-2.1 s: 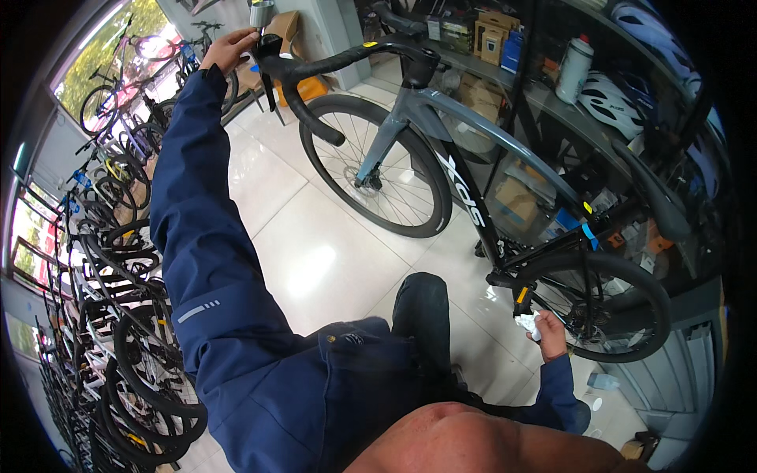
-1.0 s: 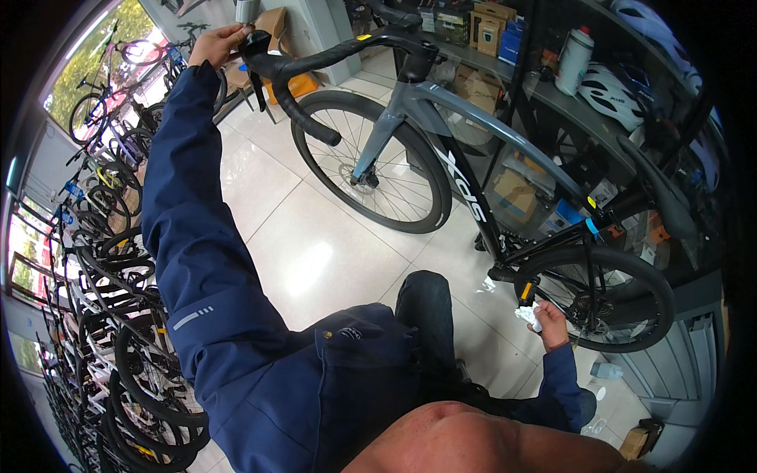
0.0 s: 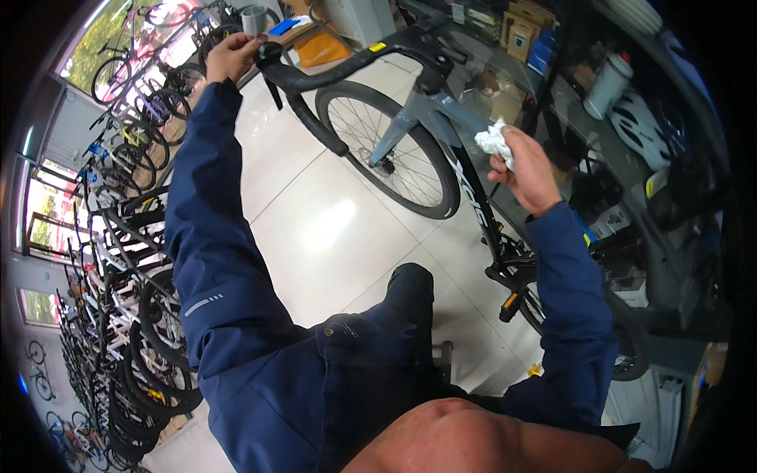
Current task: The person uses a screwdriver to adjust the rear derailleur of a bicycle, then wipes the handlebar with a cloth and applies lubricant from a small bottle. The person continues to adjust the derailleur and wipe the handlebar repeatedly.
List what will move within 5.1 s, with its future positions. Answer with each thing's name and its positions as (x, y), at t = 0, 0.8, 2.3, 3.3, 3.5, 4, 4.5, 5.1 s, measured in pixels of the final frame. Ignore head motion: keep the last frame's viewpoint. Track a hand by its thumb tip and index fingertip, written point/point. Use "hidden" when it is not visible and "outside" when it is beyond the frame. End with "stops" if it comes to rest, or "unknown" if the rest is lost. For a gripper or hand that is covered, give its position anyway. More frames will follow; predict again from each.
crumpled white tissue: (493, 142) (303, 42) (286, 38) (285, 38) (283, 27) outside hidden hidden
small silver funnel cup: (253, 20) (273, 46) (260, 21) (258, 22) (257, 12) hidden (672, 430) (616, 410)
left hand: (259, 38)/(257, 41) (281, 79)/(276, 71) (276, 78)/(280, 62) (277, 75)/(275, 64) (274, 67)/(270, 53) (417, 51)/(417, 14) (545, 390)/(553, 365) (470, 365)/(471, 359)
right hand: (504, 132)/(486, 132) (274, 53)/(300, 31) (267, 48)/(271, 31) (267, 46)/(269, 30) (265, 37)/(267, 21) outside (624, 428)/(639, 409) (600, 404)/(604, 407)

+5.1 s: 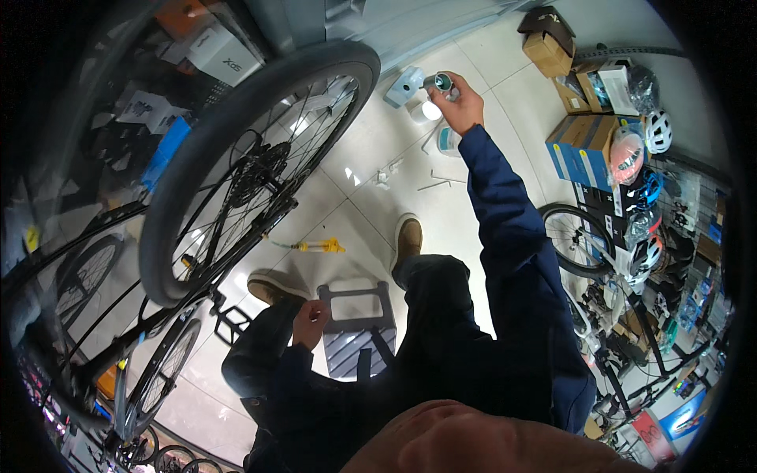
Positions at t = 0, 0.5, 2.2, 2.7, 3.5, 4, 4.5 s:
small silver funnel cup: (442, 83) (423, 83) (408, 85) stops
right hand: (430, 91)/(441, 77) (413, 87)/(424, 76) unknown

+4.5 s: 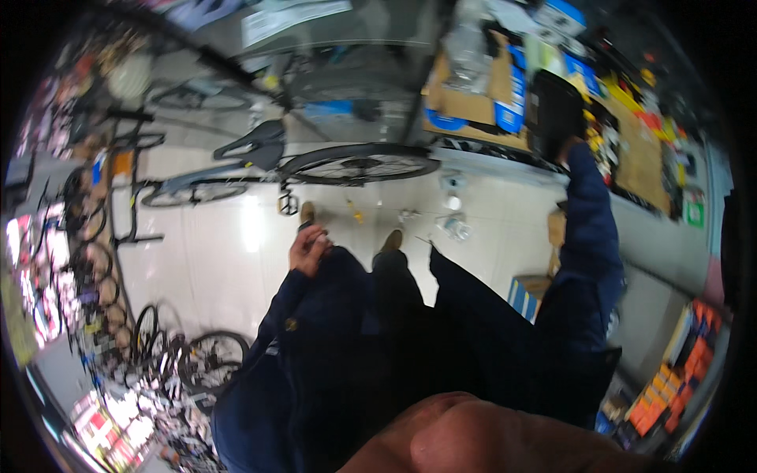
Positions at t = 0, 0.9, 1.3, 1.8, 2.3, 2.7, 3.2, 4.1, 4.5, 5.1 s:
crumpled white tissue: hidden (460, 203) (356, 261) (202, 268) (151, 267) (143, 256) (128, 253) (120, 231) stops
thin metal hex key: hidden (477, 191) (354, 243) (195, 246) (148, 250) (139, 243) (130, 244) (116, 232) stops
left hand: (321, 239)/(318, 228) (382, 229)/(383, 214) (343, 257)/(342, 244) (194, 263)/(198, 257) (157, 274)/(161, 266) (146, 266)/(148, 258) (133, 258)/(133, 254) (121, 244)/(118, 237) (122, 241)/(117, 236) (125, 236)/(120, 232)
right hand: (563, 154)/(565, 152) (486, 188)/(491, 187) (344, 249)/(352, 246) (193, 257)/(195, 253) (146, 260)/(147, 260) (137, 250)/(139, 249) (123, 247)/(125, 245) (116, 235)/(115, 231) stops

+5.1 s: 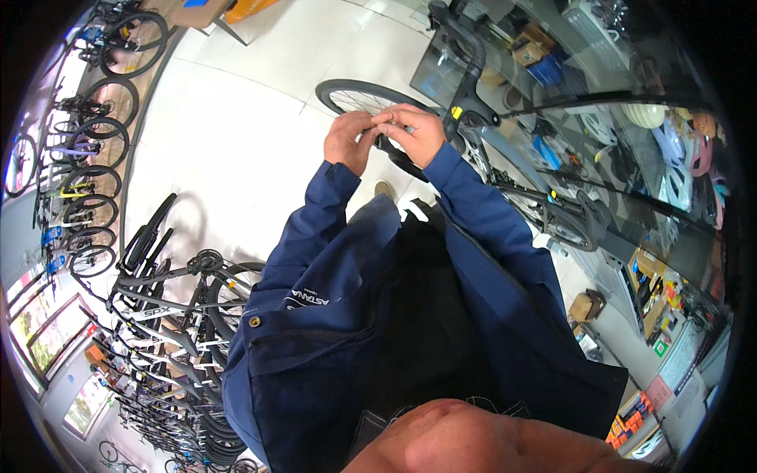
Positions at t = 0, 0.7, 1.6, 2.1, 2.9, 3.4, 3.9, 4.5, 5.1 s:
crumpled white tissue: (408, 129) hidden (397, 148) (392, 145) hidden hidden hidden hidden hidden
right hand: (384, 129)/(379, 118) (383, 127)/(394, 118) (386, 111)/(394, 123) (387, 125)/(382, 118) (402, 122)/(393, 119) stops

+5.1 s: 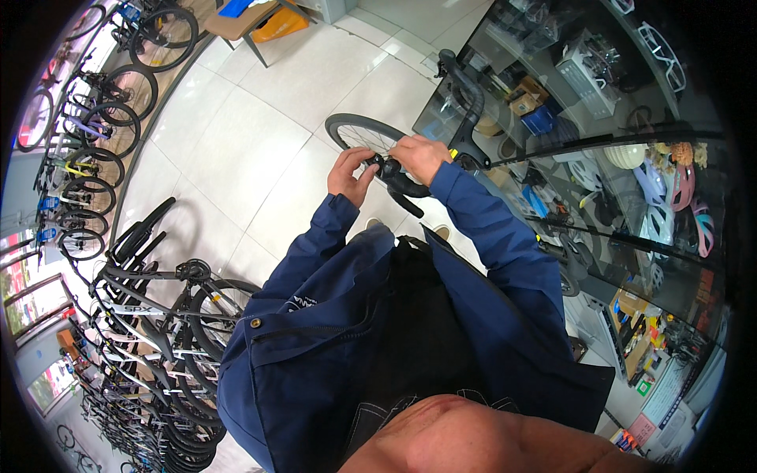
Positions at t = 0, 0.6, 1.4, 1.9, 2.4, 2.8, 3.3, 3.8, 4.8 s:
crumpled white tissue: hidden hidden hidden (464, 241) (496, 283) (496, 300) (508, 315) (500, 316) hidden
thin metal hex key: (387, 155) (387, 152) (404, 152) hidden hidden hidden hidden (306, 126) (462, 281)
left hand: (375, 168)/(372, 153) (377, 166)/(378, 157) (363, 164)/(361, 151) (462, 247)/(462, 236) (499, 276)/(495, 272) (498, 294)/(494, 292) (422, 228)/(419, 227) (298, 130)/(285, 126) (460, 285)/(457, 282)
right hand: (403, 159)/(393, 154) (403, 157)/(392, 153) (418, 151)/(412, 135) (472, 242)/(468, 236) (502, 287)/(500, 280) (499, 299)/(498, 303) (508, 316)/(507, 316) (502, 313)/(500, 312) (470, 287)/(466, 286)

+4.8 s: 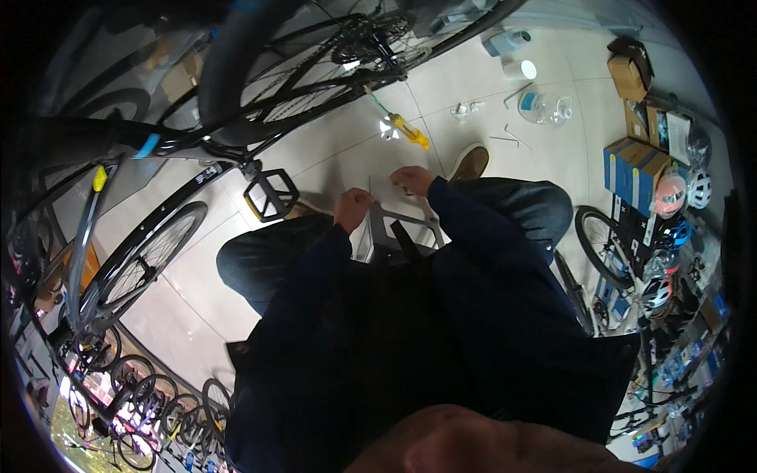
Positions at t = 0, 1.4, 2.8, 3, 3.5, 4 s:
thin metal hex key: (370, 187) hidden (396, 185) (396, 179) (397, 182) (395, 176)
left hand: (373, 197)/(368, 197) (385, 139)/(383, 138) (388, 180)/(386, 173) (386, 176)/(385, 169) (388, 182)/(388, 174) (389, 167)/(391, 162)
right hand: (392, 175)/(389, 179) (410, 192)/(411, 192) (406, 190)/(404, 186) (409, 188)/(407, 184) (409, 190)/(406, 186) (398, 186)/(398, 175)

